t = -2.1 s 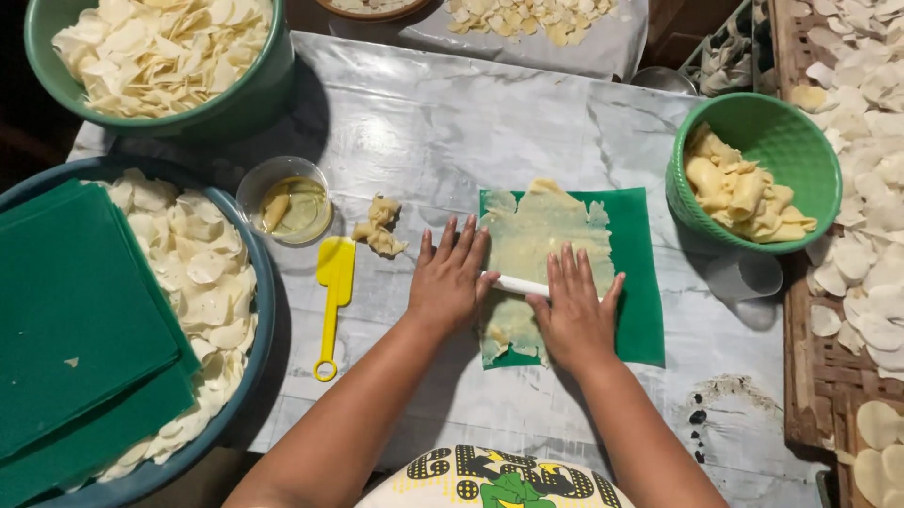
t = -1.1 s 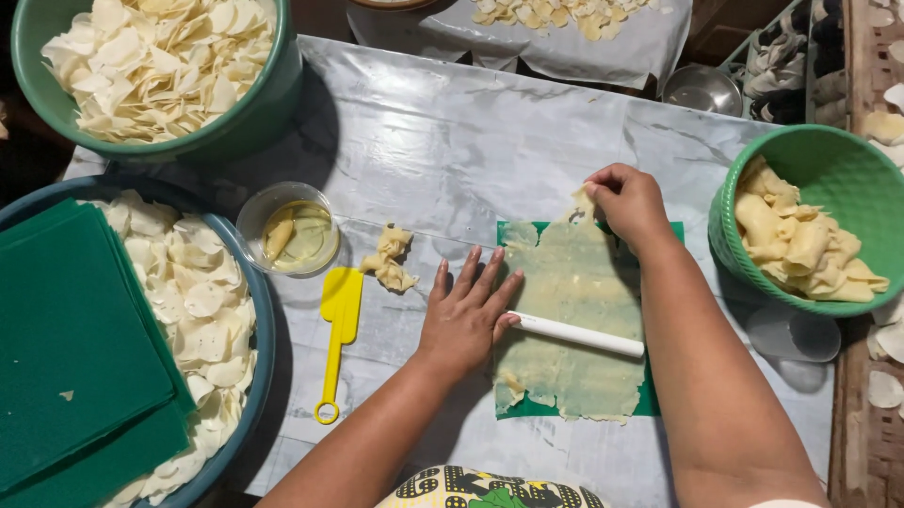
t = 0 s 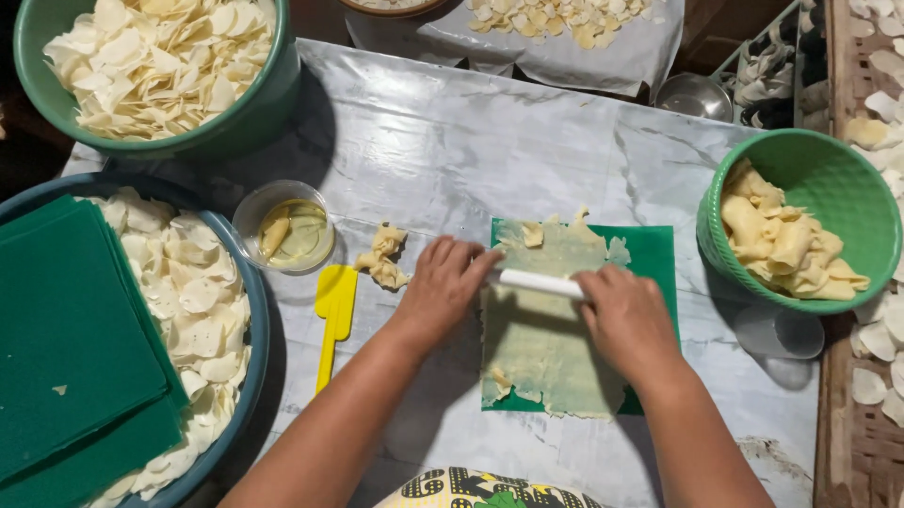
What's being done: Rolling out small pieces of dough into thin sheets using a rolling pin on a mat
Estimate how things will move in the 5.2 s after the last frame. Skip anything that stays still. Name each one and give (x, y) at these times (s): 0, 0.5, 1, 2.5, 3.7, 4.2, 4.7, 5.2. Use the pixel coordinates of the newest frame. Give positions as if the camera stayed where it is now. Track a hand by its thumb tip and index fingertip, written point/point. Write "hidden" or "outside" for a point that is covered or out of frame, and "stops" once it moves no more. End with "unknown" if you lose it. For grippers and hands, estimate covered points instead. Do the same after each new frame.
white rolling pin: (542, 284) (546, 234) (542, 222) (535, 218) (515, 363) (515, 355) (514, 393) (509, 389)
left hand: (486, 281)/(497, 254) (510, 215)/(505, 178) (508, 179)/(501, 144) (498, 245)/(480, 192) (487, 322)/(476, 273) (480, 298)/(471, 257) (477, 336)/(472, 288) (467, 337)/(467, 293)
right hand: (583, 311)/(577, 287) (558, 230)/(587, 194) (558, 188)/(586, 153) (577, 251)/(584, 232) (538, 344)/(560, 302) (536, 344)/(560, 304) (544, 399)/(547, 378) (535, 385)/(555, 340)

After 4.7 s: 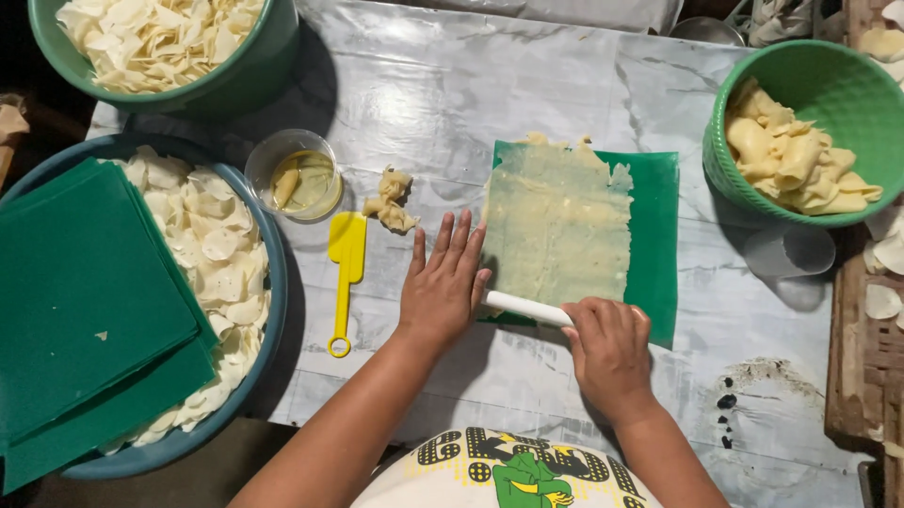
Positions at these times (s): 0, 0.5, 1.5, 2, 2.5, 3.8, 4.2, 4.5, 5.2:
white rolling pin: (528, 308) (524, 306) (563, 325) (756, 273) (770, 284) (770, 284) (744, 284) (762, 276) (660, 257)
left hand: (491, 271)/(483, 224) (482, 275)/(479, 230) (503, 333)/(485, 276) (536, 277)/(506, 225) (532, 277)/(499, 225) (665, 293)/(670, 243) (674, 260)/(655, 203) (592, 207)/(579, 155) (591, 219)/(580, 175)
right hand: (563, 330)/(565, 309) (554, 317)/(571, 272) (619, 378)/(620, 348) (715, 337)/(740, 308) (757, 160)/(787, 135) (678, 298)/(678, 269) (725, 339)/(731, 328) (745, 310)/(744, 272) (668, 257)/(687, 260)

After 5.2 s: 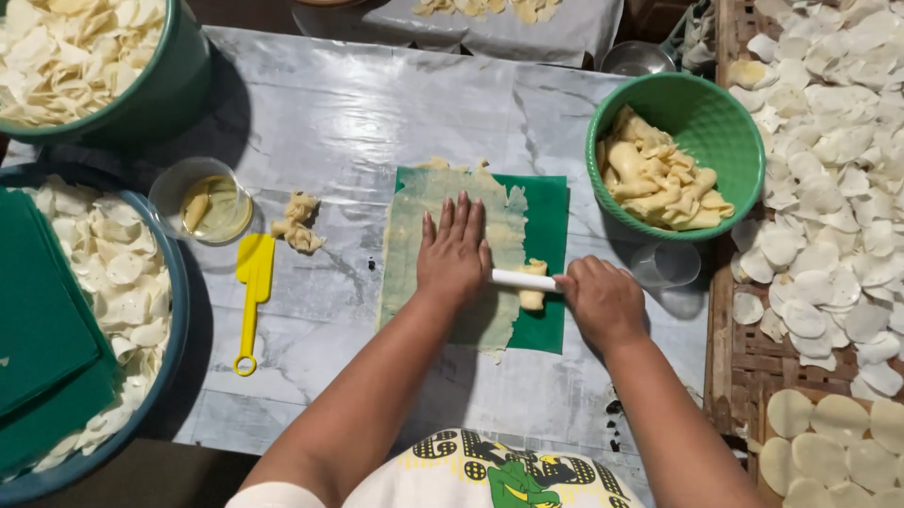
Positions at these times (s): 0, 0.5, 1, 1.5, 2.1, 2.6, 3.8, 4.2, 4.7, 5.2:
white rolling pin: (528, 281) (523, 279) (519, 273) (524, 291) (513, 311) (523, 288) (515, 312) (512, 304) (512, 307) (509, 353)
left hand: (489, 243)/(480, 201) (484, 241)/(475, 198) (485, 236)/(476, 199) (490, 248)/(482, 204) (484, 279)/(473, 236) (488, 255)/(479, 215) (478, 278)/(475, 238) (484, 255)/(476, 213) (481, 245)/(463, 205) (473, 333)/(467, 295)
right hand: (556, 279)/(576, 281) (553, 265)/(575, 230) (544, 265)/(580, 230) (563, 311)/(561, 284) (540, 319)/(570, 277) (560, 308)/(558, 282) (568, 336)/(559, 313) (553, 288)/(581, 260) (554, 270)/(577, 239) (551, 371)/(552, 341)

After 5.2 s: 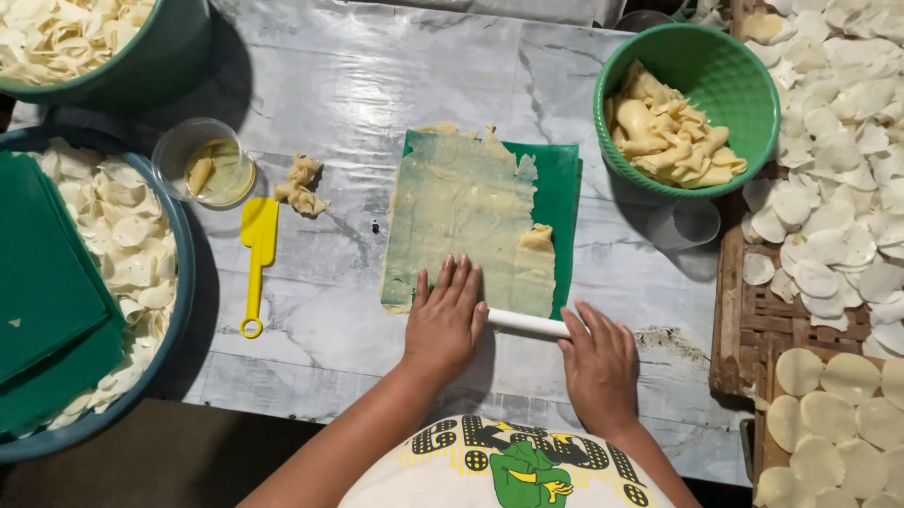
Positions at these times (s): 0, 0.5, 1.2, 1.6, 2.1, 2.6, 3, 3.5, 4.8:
white rolling pin: (525, 323) (588, 273) (521, 254) (528, 270) (531, 260) (524, 283) (523, 289) (522, 335) (529, 219)
left hand: (484, 305)/(477, 266) (434, 271)/(424, 229) (482, 231)/(473, 201) (492, 241)/(490, 199) (515, 183)/(495, 141) (491, 251)/(481, 209) (483, 235)/(466, 194) (456, 342)/(481, 314) (500, 177)/(488, 137)
right hand: (564, 343)/(565, 313) (613, 322)/(621, 294) (553, 271)/(549, 244) (550, 283)/(563, 243) (555, 222)/(577, 188) (545, 282)/(577, 237) (568, 249)/(583, 220) (569, 352)/(557, 323) (553, 200)/(589, 165)

